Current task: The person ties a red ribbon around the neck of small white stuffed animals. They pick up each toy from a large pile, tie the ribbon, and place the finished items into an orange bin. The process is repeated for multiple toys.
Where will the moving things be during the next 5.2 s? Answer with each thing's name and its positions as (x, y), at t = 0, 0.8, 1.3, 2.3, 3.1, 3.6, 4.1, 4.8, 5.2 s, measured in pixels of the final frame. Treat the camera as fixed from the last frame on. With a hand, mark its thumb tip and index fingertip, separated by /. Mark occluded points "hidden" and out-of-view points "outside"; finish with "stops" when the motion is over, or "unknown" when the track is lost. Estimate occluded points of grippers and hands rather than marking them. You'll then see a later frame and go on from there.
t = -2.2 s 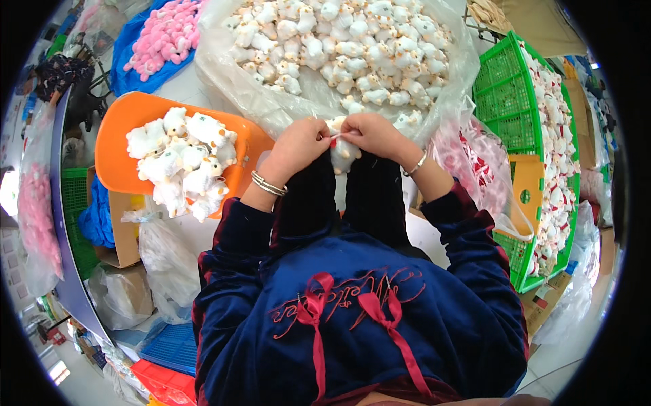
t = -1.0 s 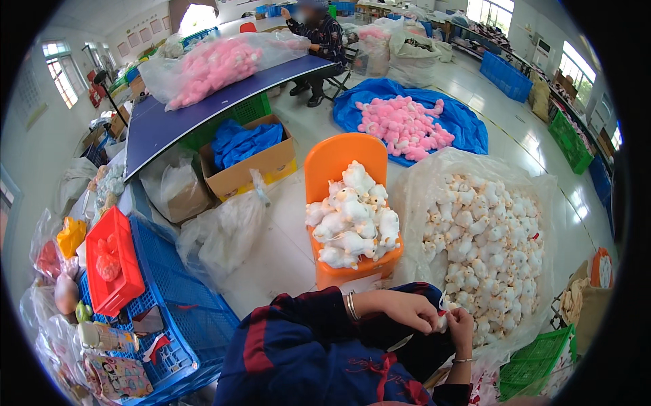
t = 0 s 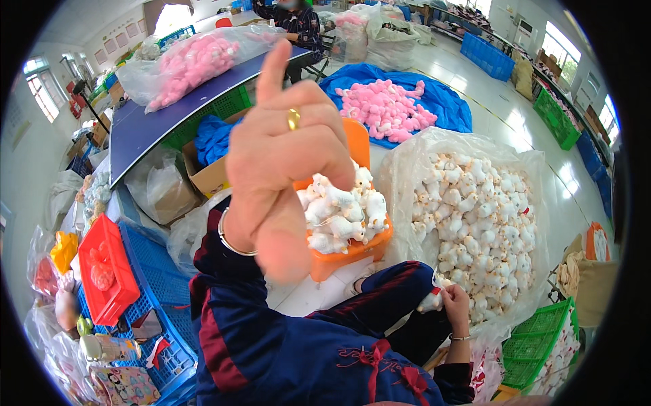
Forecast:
small white plush toy with red ribbon: (434, 296) (442, 285) (437, 288) (435, 290) (424, 297) (422, 303) (419, 302) stops
left hand: (262, 320)/(332, 174) (364, 256)/(352, 259) (148, 308)/(139, 313) (338, 197)/(296, 67) (440, 275)/(446, 261) (431, 287)/(433, 284) (429, 285)/(430, 282) stops
right hand: (443, 291)/(446, 294) (454, 280)/(453, 285) (444, 285)/(447, 288) (442, 289)/(444, 291) (430, 288)/(429, 286) (426, 291)/(426, 285) stops

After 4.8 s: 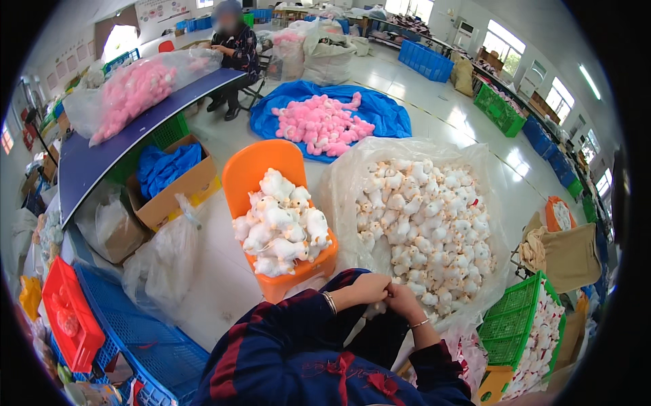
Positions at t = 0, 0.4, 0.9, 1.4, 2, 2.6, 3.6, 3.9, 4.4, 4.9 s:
left hand: (385, 292)/(386, 289) (381, 291)/(382, 287) (376, 293)/(374, 290) (379, 294)/(381, 294) (378, 273)/(379, 266) (380, 293)/(381, 291) (387, 296)/(383, 295) (389, 294)/(386, 293) (384, 291)/(381, 291) (386, 300)/(380, 295)
right hand: (382, 296)/(382, 290) (379, 295)/(381, 292) (380, 295)/(381, 293) (382, 295)/(383, 292) (382, 294)/(386, 293) (383, 294)/(386, 292) (395, 293)/(398, 290) (395, 290)/(397, 289) (397, 292)/(400, 292) (389, 308)/(387, 304)

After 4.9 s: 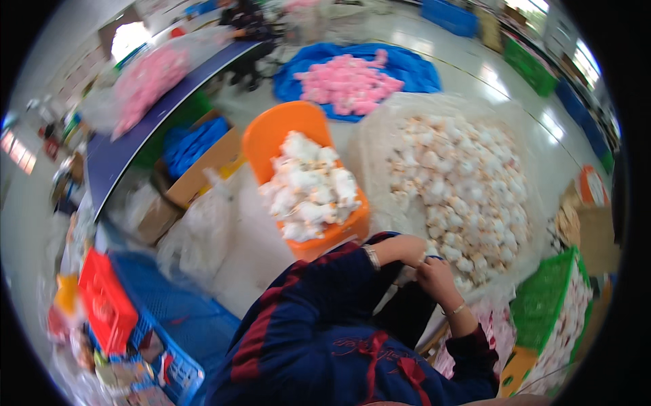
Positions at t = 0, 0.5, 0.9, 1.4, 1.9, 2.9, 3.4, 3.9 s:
small white plush toy with red ribbon: (411, 272) (396, 269) (394, 266) (399, 267) (408, 264) (411, 261) (410, 263) (408, 274)
dark smartphone: hidden hidden hidden hidden hidden (144, 355) (142, 337) (184, 280)
left hand: (417, 265)/(411, 260) (408, 253)/(408, 249) (405, 252)/(401, 248) (406, 251)/(402, 248) (401, 274)/(399, 269) (162, 320)/(146, 329) (148, 326)/(143, 327) (205, 281)/(196, 258)
right hand: (419, 274)/(418, 270) (409, 258)/(410, 253) (405, 253)/(401, 248) (414, 250)/(412, 256) (424, 245)/(427, 250) (410, 232)/(413, 234) (408, 233)/(410, 235) (395, 217)/(392, 215)

